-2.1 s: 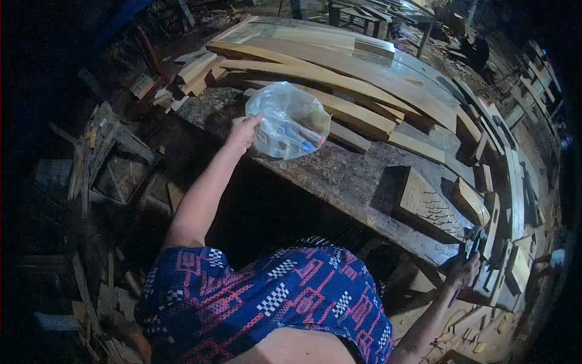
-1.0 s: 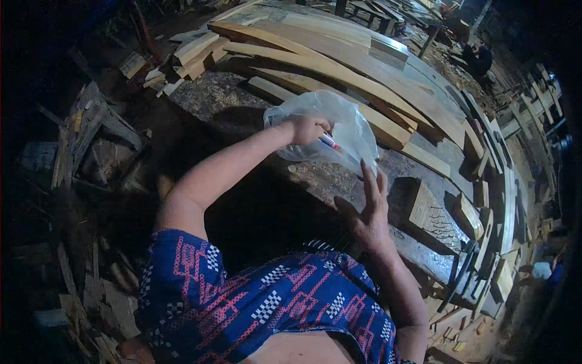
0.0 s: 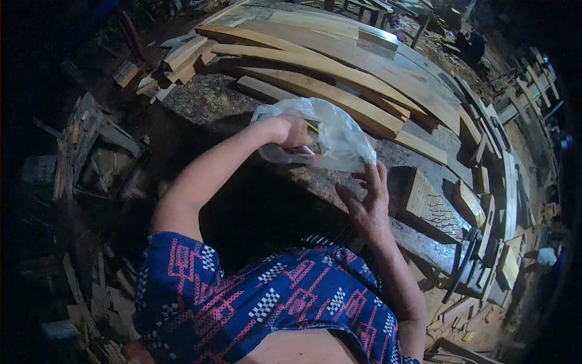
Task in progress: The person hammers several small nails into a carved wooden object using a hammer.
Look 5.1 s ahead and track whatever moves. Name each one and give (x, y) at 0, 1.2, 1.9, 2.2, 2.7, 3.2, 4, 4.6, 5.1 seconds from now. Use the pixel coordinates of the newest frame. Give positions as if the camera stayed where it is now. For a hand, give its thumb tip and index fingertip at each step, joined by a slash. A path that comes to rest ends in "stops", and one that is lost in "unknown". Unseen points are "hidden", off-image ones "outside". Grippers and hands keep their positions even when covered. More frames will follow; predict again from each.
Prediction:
translucent plastic bag: (320, 136) (319, 137) (310, 132) (309, 131) (312, 134) (312, 136) (306, 117) (318, 138) (318, 138)
handful of small nails: hidden hidden hidden hidden hidden hidden (308, 137) (348, 180) (381, 206)
left hand: (304, 143)/(297, 140) (318, 140)/(316, 131) (302, 104)/(307, 113) (306, 115)/(307, 121) (309, 138)/(301, 136) (310, 132)/(309, 131) (300, 134)/(303, 132) (346, 178)/(350, 172) (367, 197)/(376, 198)
right hand: (342, 190)/(361, 157) (338, 190)/(357, 162) (334, 174)/(353, 143) (335, 174)/(355, 146) (336, 179)/(355, 150) (339, 180)/(358, 151) (325, 157)/(335, 126) (357, 185)/(356, 178) (394, 207)/(394, 207)

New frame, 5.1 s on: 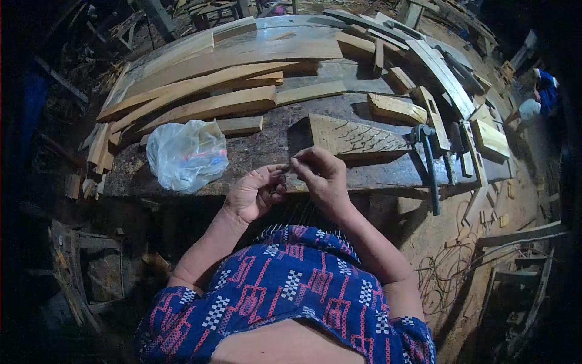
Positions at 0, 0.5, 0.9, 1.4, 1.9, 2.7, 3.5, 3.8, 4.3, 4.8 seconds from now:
claw hammer: (428, 159) (428, 159) (428, 159) (428, 159) (428, 159) (423, 150) (427, 150) (425, 118) (363, 111) (359, 118)
left hand: (270, 171)/(280, 167) (288, 160)/(298, 161) (308, 164)/(321, 165) (303, 165)/(315, 172) (313, 143)/(322, 148) (328, 118)/(325, 119) (330, 124)/(326, 122) (329, 123)/(325, 121) (320, 126)/(318, 120) (322, 128)/(320, 118)
right hand: (292, 164)/(295, 164) (293, 189)/(297, 175) (316, 182)/(318, 172) (335, 164)/(340, 159) (346, 133)/(350, 131) (412, 144)/(420, 132) (427, 164)/(434, 162) (420, 136)/(420, 135) (367, 126)/(369, 114) (361, 136)/(364, 120)

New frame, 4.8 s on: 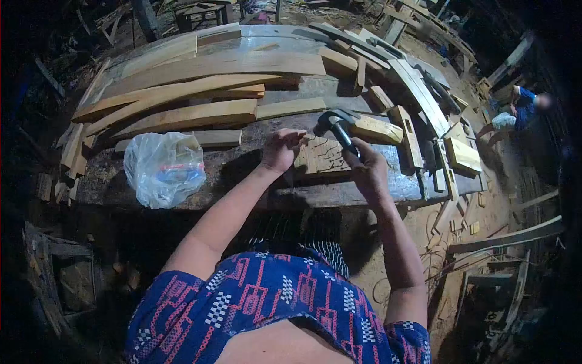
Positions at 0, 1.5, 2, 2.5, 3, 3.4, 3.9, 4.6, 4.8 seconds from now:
claw hammer: (344, 137) (401, 164) (401, 177) (401, 177) (401, 177) (401, 177) (399, 167) (406, 164) (407, 152)
handful of small nails: hidden (288, 147) (308, 154) (311, 161) hidden hidden hidden hidden hidden
left hand: (307, 144)/(306, 134) (272, 122)/(296, 128) (288, 123)/(318, 135) (292, 131)/(325, 146) (319, 170)/(325, 168) (317, 170)/(317, 170) (314, 145)/(312, 144) (313, 147)/(310, 147) (315, 149)/(311, 149)
right hand: (345, 154)/(348, 140) (399, 175)/(406, 168) (361, 166)/(366, 154) (317, 179)/(316, 169) (329, 170)/(332, 167) (326, 175)/(331, 170) (387, 173)/(398, 162) (398, 172)/(400, 174) (399, 166)/(397, 160)

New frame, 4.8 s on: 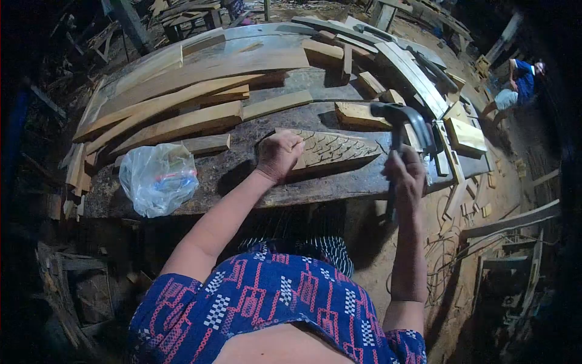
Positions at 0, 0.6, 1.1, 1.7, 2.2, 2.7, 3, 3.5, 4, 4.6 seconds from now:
claw hammer: (397, 136) (326, 136) (325, 133) (325, 145) (340, 142) (402, 146) (386, 146) (385, 159) stops
handful of small nails: hidden hidden hidden hidden hidden hidden (287, 154) (301, 162) hidden hidden
left hand: (304, 144)/(299, 145) (303, 143)/(301, 142) (292, 147)/(292, 141) (293, 146)/(293, 142) (293, 145)/(294, 143) (274, 133)/(288, 136) (271, 128)/(298, 133) (275, 128)/(311, 140) (307, 175)/(314, 171) (300, 157)/(299, 156)
right hand: (392, 153)/(390, 147) (334, 151)/(334, 135) (332, 151)/(332, 132) (335, 161)/(333, 142) (344, 151)/(346, 136) (401, 154)/(406, 142) (381, 146)/(385, 134) (301, 170)/(298, 154) (315, 172)/(321, 169) (348, 162)/(354, 153)

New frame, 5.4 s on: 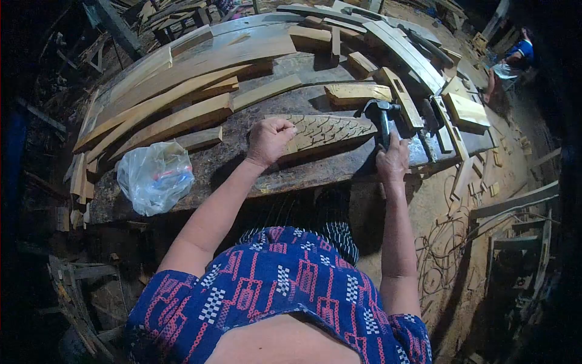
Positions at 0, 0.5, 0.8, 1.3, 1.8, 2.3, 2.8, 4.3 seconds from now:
claw hammer: (385, 129) (391, 126) (360, 128) (315, 128) (317, 120) (310, 127) (309, 116) (361, 128)
left hand: (293, 132)/(291, 132) (295, 131)/(292, 129) (297, 136)/(294, 131) (295, 136)/(292, 136) (296, 136)/(292, 136) (295, 136)/(291, 137) (282, 133)/(281, 130) (282, 130)/(282, 126)
right hand: (384, 149)/(393, 133) (391, 137)/(390, 140) (364, 144)/(360, 133) (333, 151)/(330, 129) (331, 143)/(329, 122) (323, 141)/(321, 116) (326, 137)/(325, 110) (368, 140)/(364, 131)

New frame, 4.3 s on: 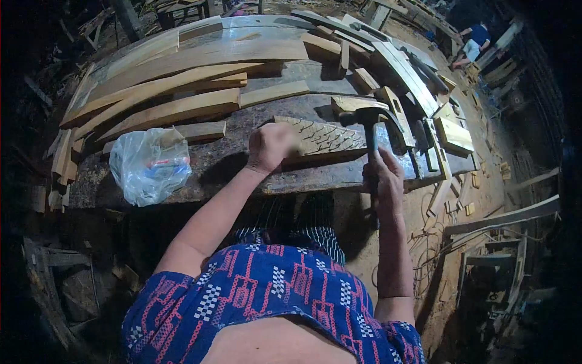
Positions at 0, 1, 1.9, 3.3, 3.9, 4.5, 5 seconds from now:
claw hammer: (371, 142) (390, 147) (396, 156) (391, 148) (390, 143) (405, 138) (351, 142)
left hand: (288, 133)/(287, 129) (303, 138)/(297, 135) (307, 139)/(310, 135) (301, 147)/(298, 146) (305, 150)/(301, 149) (305, 152)/(301, 149) (305, 151)/(299, 153)
right hand: (373, 154)/(369, 145) (386, 159)/(396, 146) (308, 132)/(311, 129) (385, 158)/(390, 154) (386, 156)/(396, 147) (399, 145)/(399, 146) (350, 154)/(351, 134)

